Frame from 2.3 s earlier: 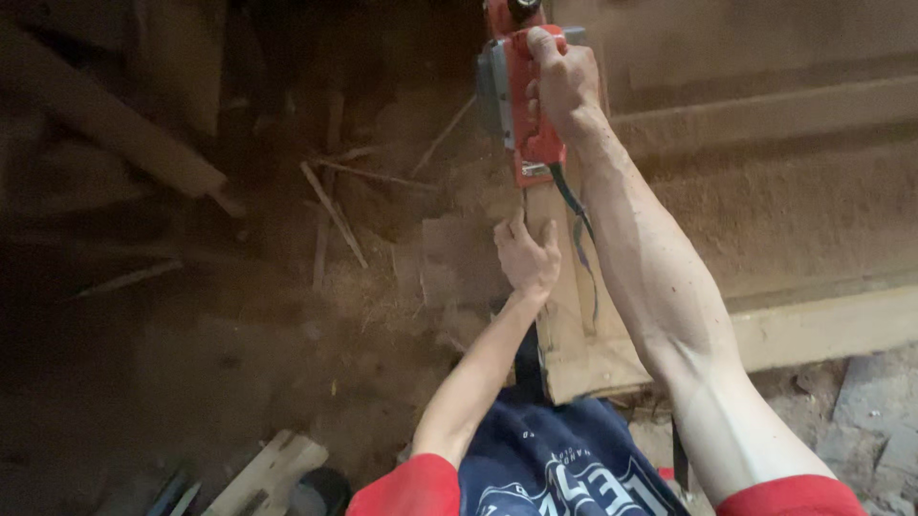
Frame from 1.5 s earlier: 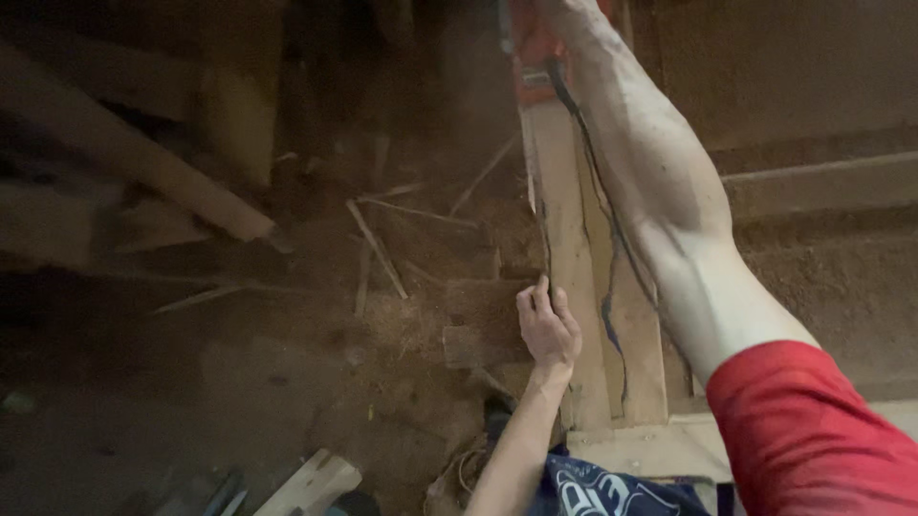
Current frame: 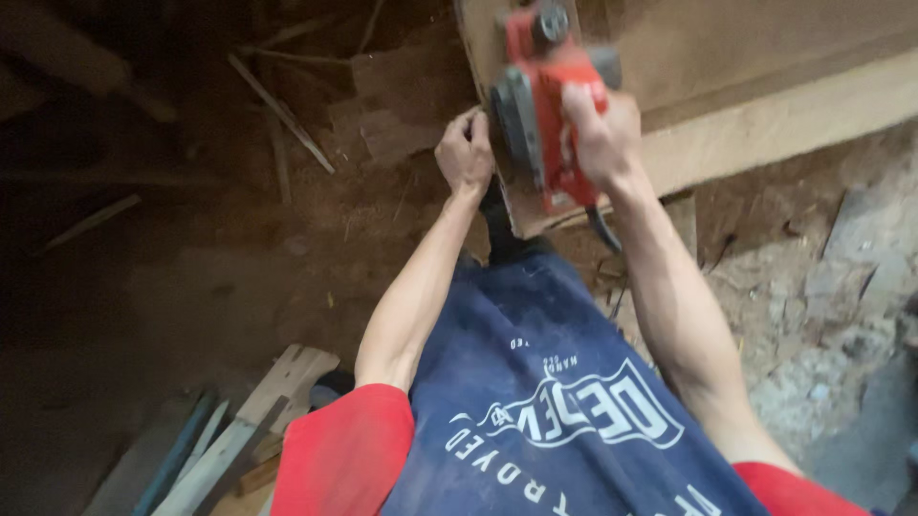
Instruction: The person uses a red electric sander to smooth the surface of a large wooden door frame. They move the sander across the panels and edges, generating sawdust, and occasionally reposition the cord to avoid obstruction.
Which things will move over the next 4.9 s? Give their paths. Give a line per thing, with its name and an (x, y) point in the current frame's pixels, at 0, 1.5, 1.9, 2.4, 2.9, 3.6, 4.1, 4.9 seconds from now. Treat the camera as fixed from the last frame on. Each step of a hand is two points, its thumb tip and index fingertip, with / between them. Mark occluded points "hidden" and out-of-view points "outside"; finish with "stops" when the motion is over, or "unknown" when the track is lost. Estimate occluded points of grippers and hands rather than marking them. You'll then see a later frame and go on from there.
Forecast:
red electric planer (sander): (552, 115) outside outside outside (646, 238) (592, 88) outside outside
left hand: (479, 115)/(476, 107) (519, 34)/(449, 11) (511, 26)/(447, 4) (476, 31)/(445, 11) (519, 55)/(489, 11) (492, 63)/(483, 29) (536, 71)/(498, 21) (519, 54)/(494, 16)
right hand: (572, 87)/(566, 120) outside outside outside (673, 255)/(657, 263) (607, 74)/(596, 108) outside outside

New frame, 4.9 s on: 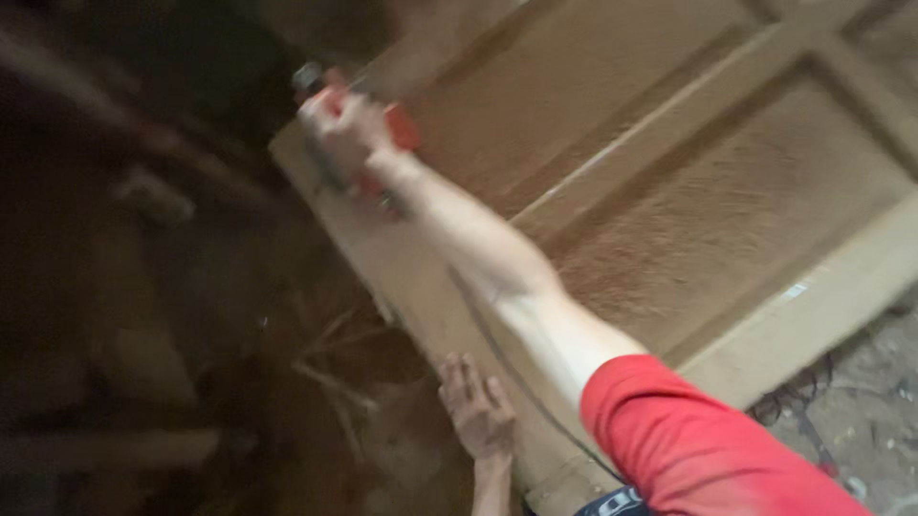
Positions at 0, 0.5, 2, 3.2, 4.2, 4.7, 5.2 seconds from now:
red electric planer (sander): (351, 136) (678, 460) outside outside outside hidden hidden
left hand: (495, 378)/(466, 356) (481, 379)/(450, 359) (876, 287)/(810, 256) (829, 139)/(780, 114) (827, 117)/(775, 96) (830, 113)/(777, 95) (813, 116)/(770, 102)
right hand: (321, 115)/(326, 117) (676, 442)/(668, 460) outside outside outside unknown

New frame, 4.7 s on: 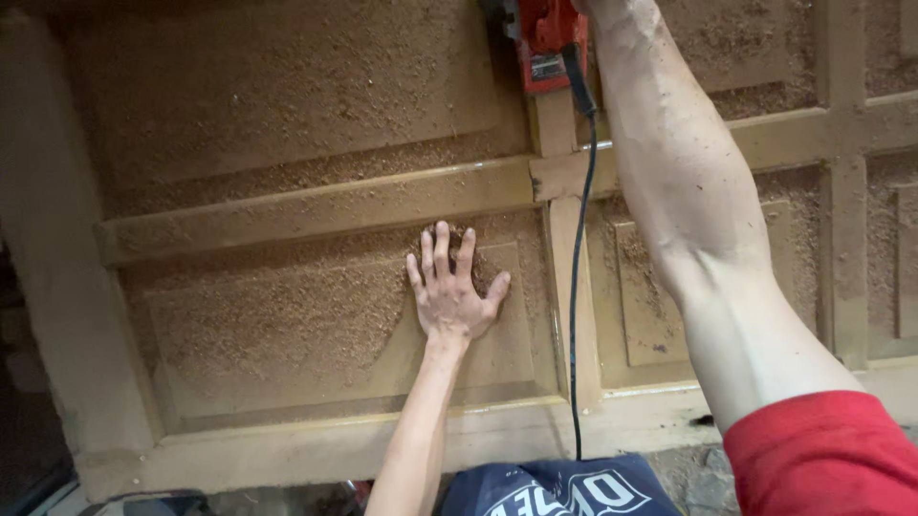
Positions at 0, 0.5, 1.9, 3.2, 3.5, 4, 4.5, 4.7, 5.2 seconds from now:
left hand: (506, 277)/(467, 230) (492, 270)/(462, 233) (747, 330)/(722, 277) (780, 260)/(756, 199) (780, 261)/(756, 200) (787, 261)/(761, 199) (765, 251)/(744, 206) (765, 249)/(743, 206) (760, 326)/(730, 285)

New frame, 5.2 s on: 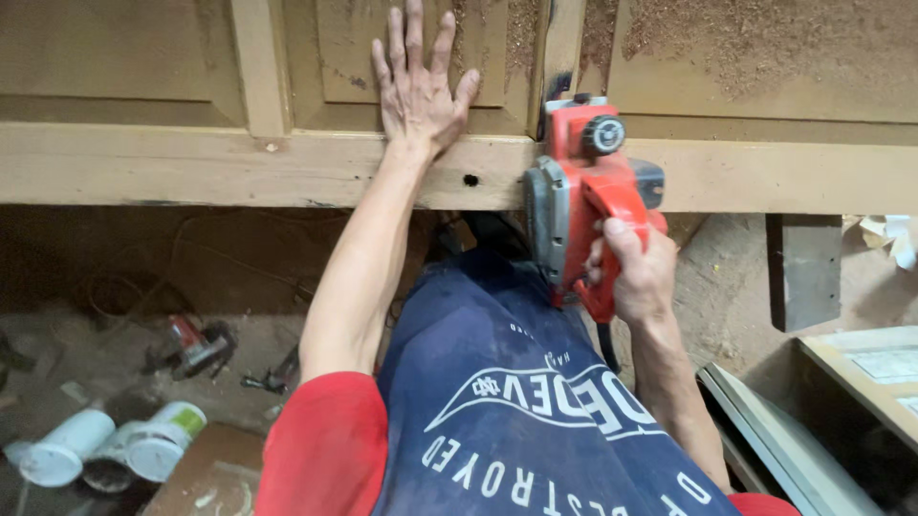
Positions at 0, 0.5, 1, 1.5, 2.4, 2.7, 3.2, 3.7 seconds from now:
red electric planer (sander): (591, 204) (562, 147) (571, 4) outside outside outside (833, 233) outside
left hand: (474, 72)/(446, 10) (469, 82)/(446, 20) (475, 73)/(450, 4) (491, 39)/outside outside outside (635, 91)/(593, 47) (729, 152)/(691, 104)
right hand: (614, 222)/(598, 229) (581, 138)/(565, 160) outside outside outside outside outside/(872, 223) outside

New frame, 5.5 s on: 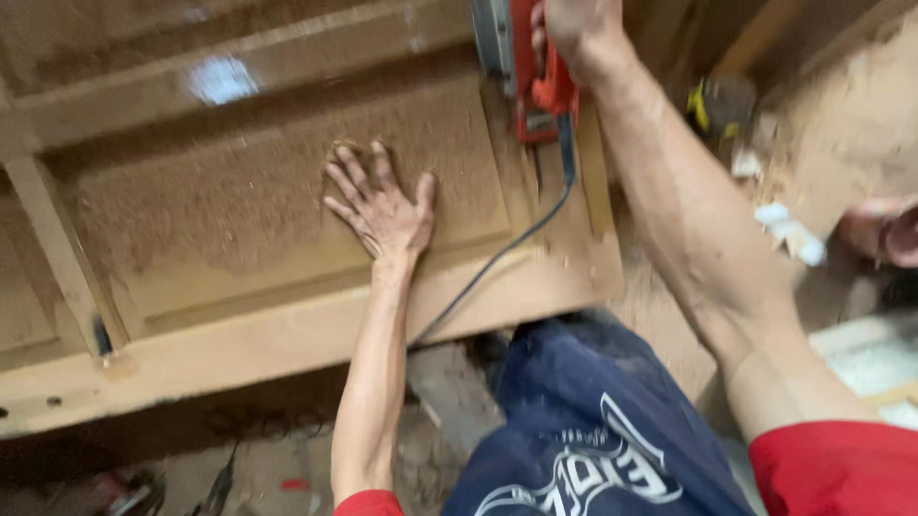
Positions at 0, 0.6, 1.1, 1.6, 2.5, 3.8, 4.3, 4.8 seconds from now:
red electric planer (sander): (531, 50) outside outside outside (613, 251) outside outside outside
left hand: (430, 179)/(373, 144) (446, 76)/(396, 27) (442, 75)/(397, 27) (428, 74)/(384, 32) (482, 191)/(434, 150) (472, 133)/(428, 89) (471, 131)/(429, 89) (465, 130)/(426, 92)
right hand: outside/(531, 0) outside outside outside (639, 250)/(626, 266) outside outside outside

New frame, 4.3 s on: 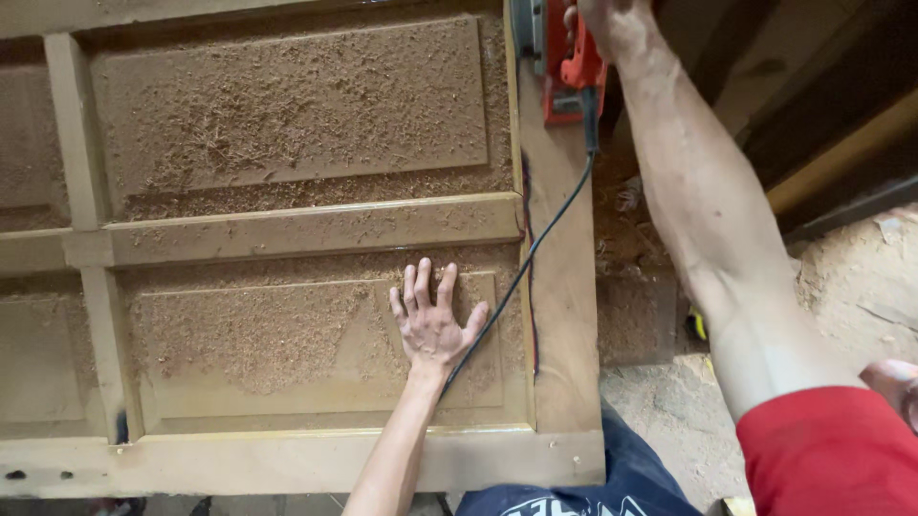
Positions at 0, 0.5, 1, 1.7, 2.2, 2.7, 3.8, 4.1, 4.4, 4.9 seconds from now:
red electric planer (sander): (562, 37) (591, 166) (593, 412) (554, 384) (548, 293) hidden (464, 225) (383, 238) (357, 235) (285, 243)
left hand: (484, 307)/(452, 267) (479, 302)/(449, 266) (451, 321)/(414, 289) (426, 334)/(386, 306) (427, 337)/(387, 311) (418, 331)/(382, 307) (325, 343)/(265, 353) stops
right hand: outside/(575, 2) (636, 114)/(613, 148) (598, 423)/(597, 435) (562, 382)/(557, 394) (567, 265)/(562, 286) unknown

